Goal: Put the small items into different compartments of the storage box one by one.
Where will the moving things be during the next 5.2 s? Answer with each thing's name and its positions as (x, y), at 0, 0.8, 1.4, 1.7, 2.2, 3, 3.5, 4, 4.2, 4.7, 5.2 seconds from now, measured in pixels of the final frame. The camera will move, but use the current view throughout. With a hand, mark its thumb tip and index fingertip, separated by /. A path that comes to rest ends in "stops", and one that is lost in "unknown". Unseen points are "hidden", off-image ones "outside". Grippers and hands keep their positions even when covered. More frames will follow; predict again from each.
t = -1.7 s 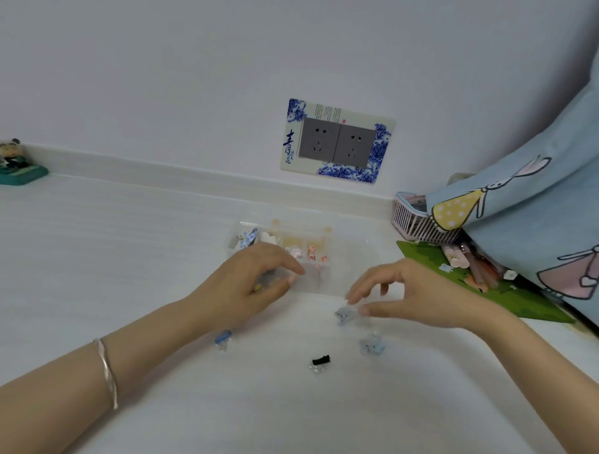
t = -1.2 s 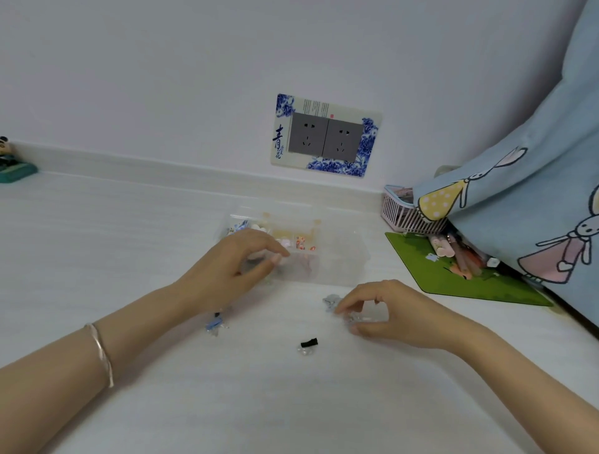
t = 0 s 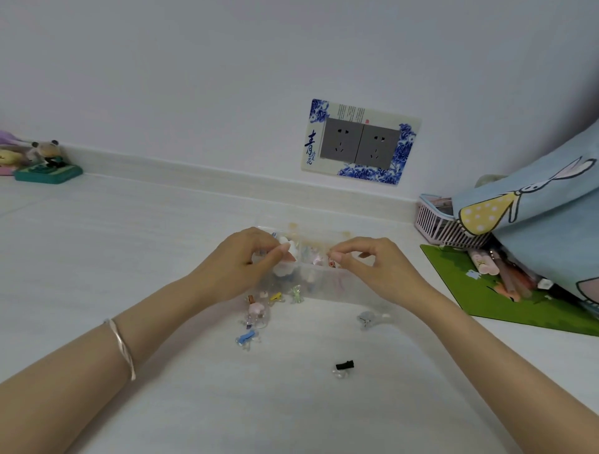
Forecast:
pale blue star clip: (366, 319) (366, 319) (366, 319) (366, 319) (366, 319) (366, 320) (354, 261) (348, 263) (346, 264) (340, 266) (340, 266)
pale pink clip: (256, 310) (258, 310) (322, 318) (354, 245) (334, 266) (334, 266) (334, 266) (334, 266) hidden hidden hidden
small black and clear clip: (344, 368) (344, 368) (344, 368) (344, 368) (344, 368) (344, 368) (344, 368) (344, 368) (344, 368) (344, 367) (369, 266)
left hand: (285, 245)/(295, 260) (248, 294)/(258, 300) (280, 270)/(293, 276) (313, 252)/(307, 265) (308, 241)/(319, 251) (300, 244)/(316, 251) (299, 244)/(315, 252) (294, 242)/(310, 247) (297, 242)/(313, 249) (316, 273)/(334, 268) (319, 284)/(329, 270)
right hand: (332, 253)/(325, 256) (244, 318)/(272, 321) (323, 299)/(326, 297) (352, 234)/(354, 237) (331, 245)/(326, 252) (369, 326)/(361, 307) (349, 273)/(351, 257) (337, 249)/(330, 258) (346, 251)/(329, 267) (343, 373)/(335, 356) (374, 269)/(369, 267)

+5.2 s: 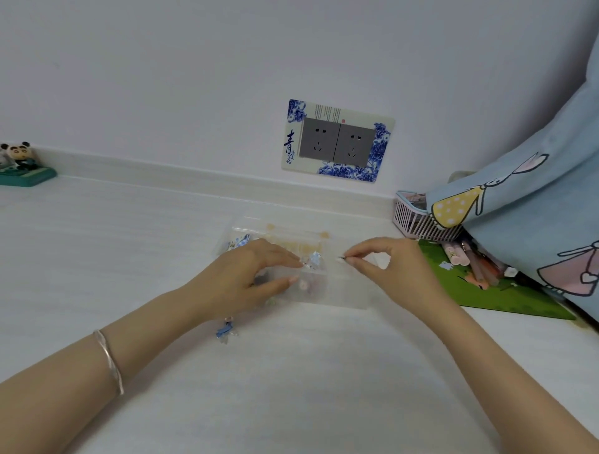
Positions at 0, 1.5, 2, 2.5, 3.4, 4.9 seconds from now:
small yellow and clear clip: hidden (313, 330) (312, 336) (327, 319) hidden hidden
small green and clear clip: (272, 293) (272, 293) (272, 293) (272, 293) (321, 309) hidden
small orange and clear clip: hidden (298, 325) (293, 322) (295, 322) (294, 322) (277, 266)
small blue and clear clip: (224, 330) hidden hidden hidden hidden (265, 331)
left hand: (294, 277)/(304, 263) (307, 342)/(322, 308) (296, 332)/(299, 314) (298, 330)/(305, 320) (296, 332)/(304, 320) (280, 273)/(278, 266)
right hand: (347, 260)/(342, 259) (330, 332)/(321, 305) (305, 341)/(301, 331) (325, 323)/(319, 314) (317, 313)/(307, 289) (270, 337)/(255, 319)

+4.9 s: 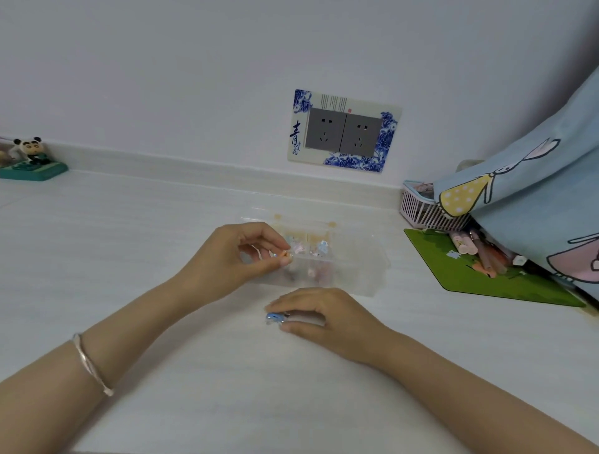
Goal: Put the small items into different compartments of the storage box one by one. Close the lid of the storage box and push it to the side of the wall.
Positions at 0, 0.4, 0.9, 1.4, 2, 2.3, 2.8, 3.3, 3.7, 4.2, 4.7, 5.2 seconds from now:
small orange and clear clip: (286, 254) (329, 246) hidden hidden hidden hidden hidden hidden hidden hidden hidden hidden
small blue and clear clip: (275, 317) (335, 318) (358, 283) hidden hidden hidden hidden hidden hidden hidden hidden hidden
small purple and clear clip: hidden (346, 319) (344, 316) (344, 316) (344, 316) (347, 317) (350, 305) (353, 293) hidden hidden hidden hidden
left hand: (290, 260)/(288, 253) (335, 250)/(336, 239) (355, 248)/(358, 247) (315, 258)/(319, 251) (323, 280)/(333, 262) (319, 275)/(329, 253) (315, 264)/(325, 245) (316, 263)/(326, 246) (320, 249)/(329, 231) (282, 224)/(276, 203) (243, 170)/(239, 175) (267, 225)/(277, 211)
right hand: (280, 322)/(266, 305) (333, 328)/(326, 306) (354, 288)/(351, 280) (346, 251)/(343, 249) (340, 323)/(329, 298) (344, 314)/(334, 311) (348, 320)/(336, 308) (355, 292)/(344, 288) (351, 234)/(345, 227) (348, 221)/(358, 216) (371, 193)/(368, 191) (354, 256)/(347, 235)

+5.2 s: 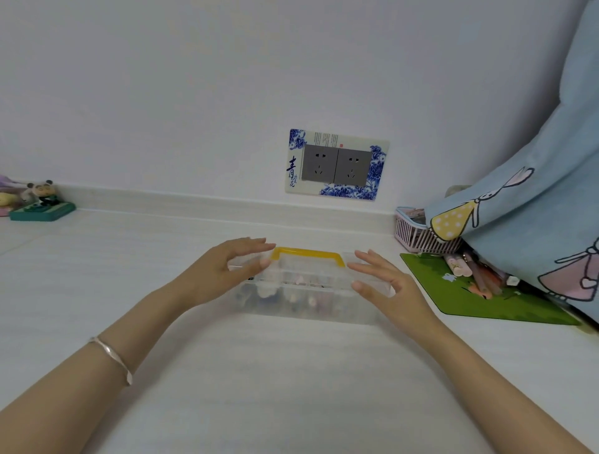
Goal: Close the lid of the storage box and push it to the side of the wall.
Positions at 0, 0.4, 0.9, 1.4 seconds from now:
clear plastic storage box with yellow handle: (307, 288) (307, 289) (314, 279) (350, 244)
left hand: (268, 259)/(277, 245) (269, 283)/(281, 254) (281, 279)/(283, 243) (329, 241)/(330, 221)
right hand: (352, 285)/(344, 265) (347, 298)/(342, 270) (354, 285)/(352, 263) (390, 254)/(391, 230)

